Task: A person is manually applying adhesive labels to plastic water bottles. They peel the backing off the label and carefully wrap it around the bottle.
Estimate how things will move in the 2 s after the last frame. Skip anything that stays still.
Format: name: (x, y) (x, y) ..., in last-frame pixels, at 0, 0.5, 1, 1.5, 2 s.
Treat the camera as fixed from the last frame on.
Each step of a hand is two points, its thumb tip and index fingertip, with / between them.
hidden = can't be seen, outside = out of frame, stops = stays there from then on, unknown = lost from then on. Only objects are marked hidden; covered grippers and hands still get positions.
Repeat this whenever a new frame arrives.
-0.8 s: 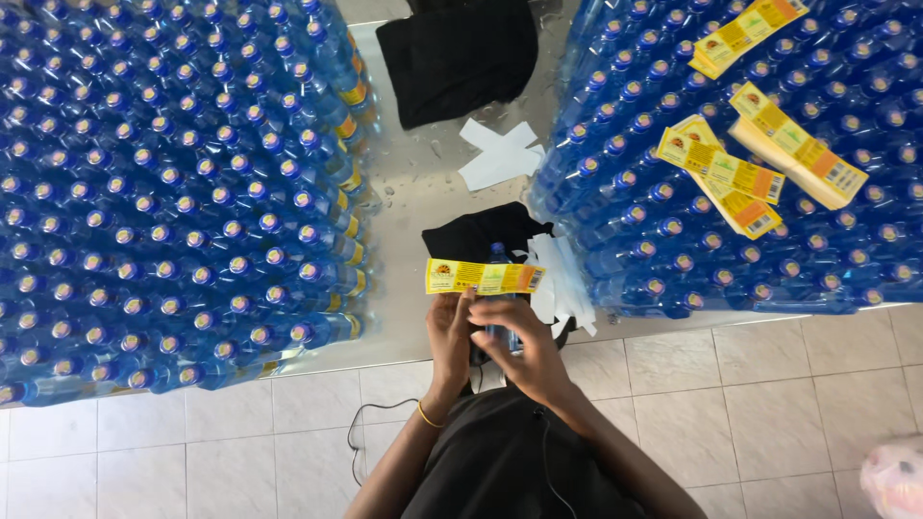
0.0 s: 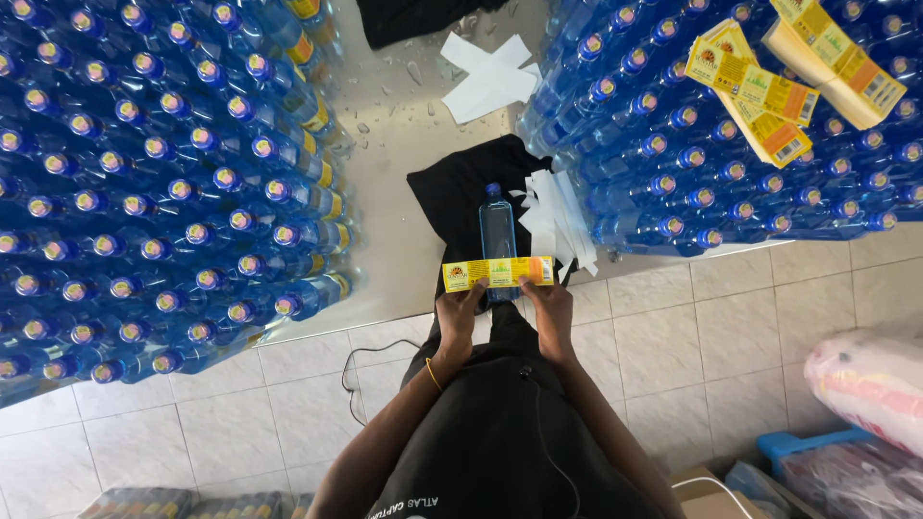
clear blue plastic water bottle: (498, 242) (498, 242) (498, 242) (503, 240) (486, 221)
right hand: (517, 283)/(522, 284) (519, 287)/(525, 288) (519, 287)/(526, 283) (505, 299)/(535, 278) (498, 301)/(532, 272)

